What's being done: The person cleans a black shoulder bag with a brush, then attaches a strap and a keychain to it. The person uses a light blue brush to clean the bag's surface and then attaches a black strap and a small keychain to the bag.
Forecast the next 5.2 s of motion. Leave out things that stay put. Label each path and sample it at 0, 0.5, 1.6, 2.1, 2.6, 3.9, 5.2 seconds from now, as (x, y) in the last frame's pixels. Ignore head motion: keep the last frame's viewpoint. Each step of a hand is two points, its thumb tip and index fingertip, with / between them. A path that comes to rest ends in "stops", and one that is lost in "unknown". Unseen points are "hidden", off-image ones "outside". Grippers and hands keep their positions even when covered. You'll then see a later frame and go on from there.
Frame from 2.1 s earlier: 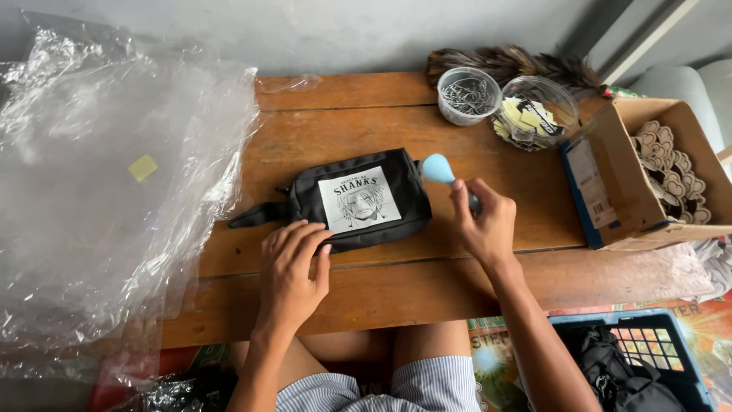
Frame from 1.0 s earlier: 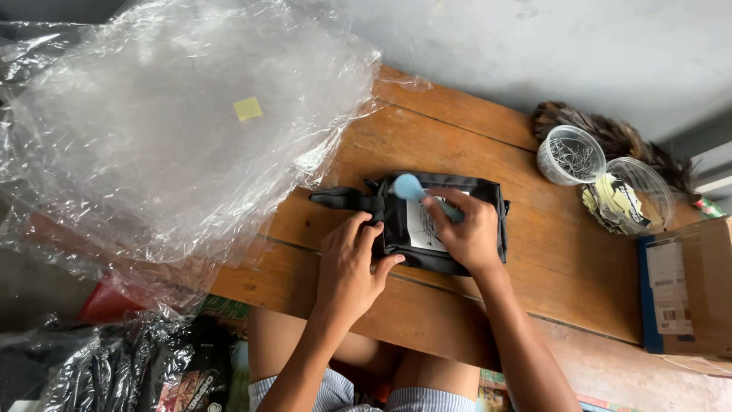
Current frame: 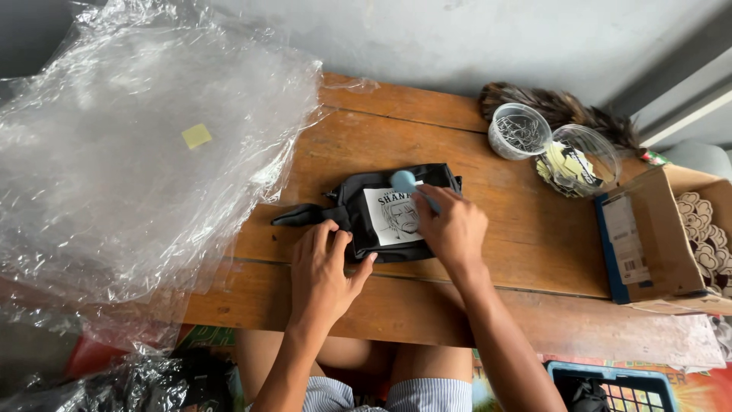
black pouch bag with white Shanks print: (396, 213) (401, 212) (395, 211) (394, 205) (406, 187) (434, 193) (480, 186)
light blue brush: (419, 192) (446, 234) (480, 211) (498, 213) (495, 229) (477, 235) (482, 262)
left hand: (371, 257)/(349, 242) (366, 253)/(354, 233) (346, 244)/(348, 227) (462, 243)/(451, 216) (441, 208)/(440, 199) (430, 221)/(441, 218) (455, 237)/(455, 222)
right hand: (417, 196)/(419, 188) (441, 237)/(445, 229) (487, 217)/(485, 210) (508, 225)/(509, 223) (515, 243)/(501, 241) (484, 251)/(485, 242) (462, 273)/(481, 265)

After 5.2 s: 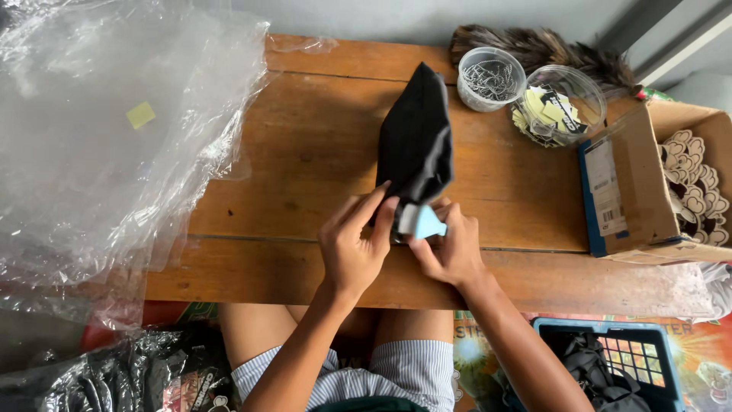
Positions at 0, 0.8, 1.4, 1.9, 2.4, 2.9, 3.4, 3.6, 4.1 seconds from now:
black pouch bag with white Shanks print: (415, 143) (368, 160) (365, 197) (338, 194) (328, 195) (318, 200) stops
light blue brush: (435, 225) (440, 218) (399, 229) (398, 220) (353, 233) (365, 168) (373, 140) (342, 180) (356, 182)
left hand: (393, 200)/(391, 184) (359, 207)/(363, 203) (310, 235)/(326, 240) (327, 273)/(332, 243) (312, 251)/(276, 206) (303, 252)/(274, 206) stops
right hand: (412, 238)/(436, 228) (442, 226)/(448, 221) (400, 229)/(409, 225) (406, 225)/(402, 222) (359, 236)/(358, 232) (369, 173)/(375, 173) (375, 144)/(383, 143) (342, 184)/(349, 180) (360, 186)/(364, 189)

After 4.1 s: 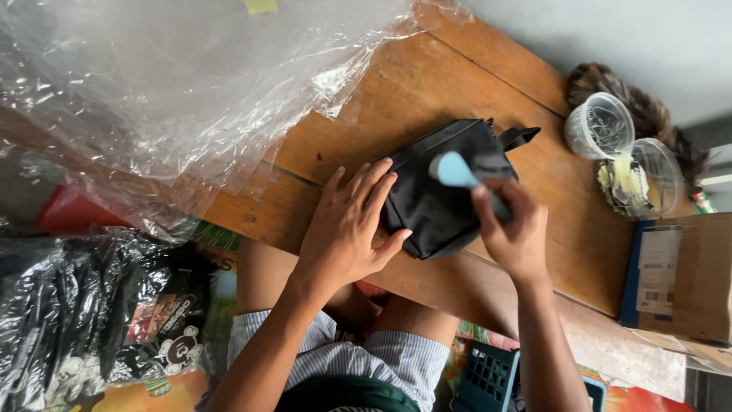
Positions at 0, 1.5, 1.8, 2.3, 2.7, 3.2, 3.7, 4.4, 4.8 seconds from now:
black pouch bag with white Shanks print: (440, 187) (461, 188) (469, 189) (473, 188) (489, 179) (533, 186) (539, 200) (482, 169) (463, 176)
light blue brush: (471, 181) (539, 219) (543, 226) (542, 233) (541, 238) (511, 240) (518, 242) (560, 222) (556, 231)
left hand: (408, 234)/(394, 177) (416, 233)/(421, 194) (423, 239)/(407, 170) (434, 270)/(449, 224) (480, 242)/(482, 211) (501, 225)/(508, 209) (500, 225)/(509, 214) (408, 165)/(423, 164) (438, 161)/(410, 139)
right hand: (476, 187)/(476, 191) (547, 229)/(544, 228) (551, 237)/(546, 235) (552, 246)/(543, 245) (554, 253)/(541, 250) (519, 259)/(519, 249) (526, 259)/(525, 251) (558, 242)/(565, 233) (552, 248)/(563, 238)

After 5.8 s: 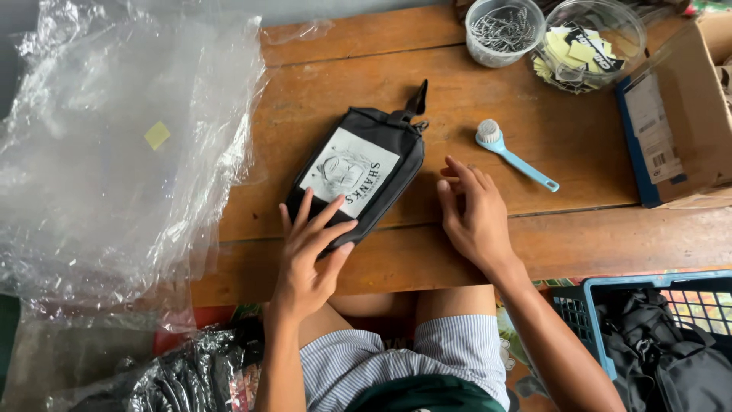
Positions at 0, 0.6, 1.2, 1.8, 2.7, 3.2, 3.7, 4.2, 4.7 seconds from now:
black pouch bag with white Shanks print: (355, 174) (375, 183) (355, 219) (355, 214) (352, 185) (352, 178) (374, 193) (367, 185) (328, 198)
left hand: (347, 244)/(356, 227) (366, 270)/(366, 264) (415, 150)/(407, 152) (405, 134)/(401, 140) (355, 119)/(361, 113) (313, 105)/(324, 109) (373, 136)/(379, 142) (349, 136)/(361, 137) (353, 146)/(357, 147)
right hand: (445, 184)/(447, 160) (442, 159)/(441, 132) (417, 180)/(414, 164) (424, 190)/(423, 191) (398, 261)/(385, 252) (385, 243)/(384, 224) (383, 210)/(388, 207) (335, 166)/(338, 160) (506, 133)/(474, 152)

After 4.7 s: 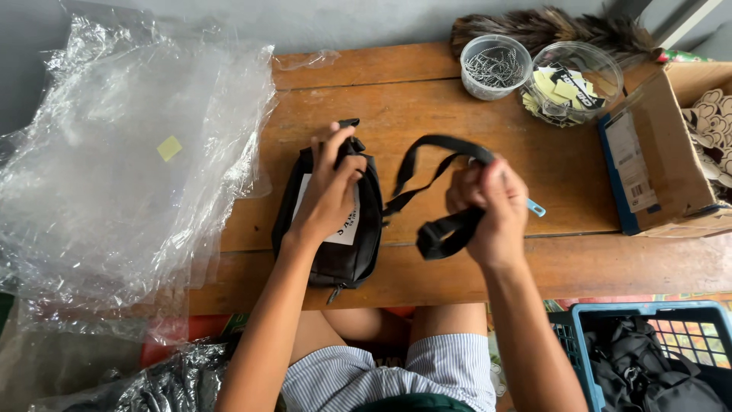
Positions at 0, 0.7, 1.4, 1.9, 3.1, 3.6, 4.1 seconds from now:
black pouch bag with white Shanks print: (332, 215) (308, 204) (308, 204) (305, 199) (301, 190) stops
black shoulder strap with clips: (444, 189) (470, 179) (410, 185) (448, 204) (454, 192) (459, 185) (460, 185)
left hand: (357, 168)/(361, 169) (408, 198)/(415, 189) (365, 188)/(367, 177) (362, 242)/(336, 207) (382, 159)/(368, 139) (377, 159)/(371, 153) (381, 151)/(367, 135)
right hand: (498, 163)/(468, 178) (528, 147)/(474, 170) (407, 176)/(396, 142) (399, 163)/(399, 146) (395, 139)/(391, 146) (392, 140)/(395, 135) (398, 141)/(406, 134)

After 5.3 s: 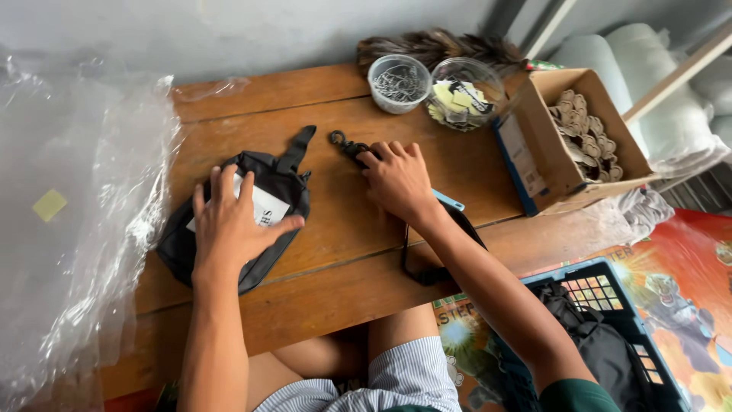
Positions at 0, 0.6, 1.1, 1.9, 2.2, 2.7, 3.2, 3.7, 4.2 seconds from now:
black pouch bag with white Shanks print: (234, 220) (244, 201) stops
white bear-shaped keychain tag: hidden hidden hidden hidden hidden (467, 95) (384, 168) (382, 176) (372, 170)
left hand: (304, 223)/(248, 177) (308, 218)/(312, 180) (409, 207)/(399, 175) (559, 117)/(551, 118) (543, 109)/(553, 98) (462, 90)/(465, 102) (376, 163)/(377, 152) (376, 169)/(372, 145) (366, 157)/(362, 149)
right hand: (367, 176)/(364, 159) (444, 144)/(448, 131) (454, 149)/(460, 131) (549, 136)/(549, 134) (568, 104)/(575, 94) (559, 95)/(573, 90) (510, 118)/(522, 90) (384, 88)/(381, 81) (382, 77)/(382, 68)

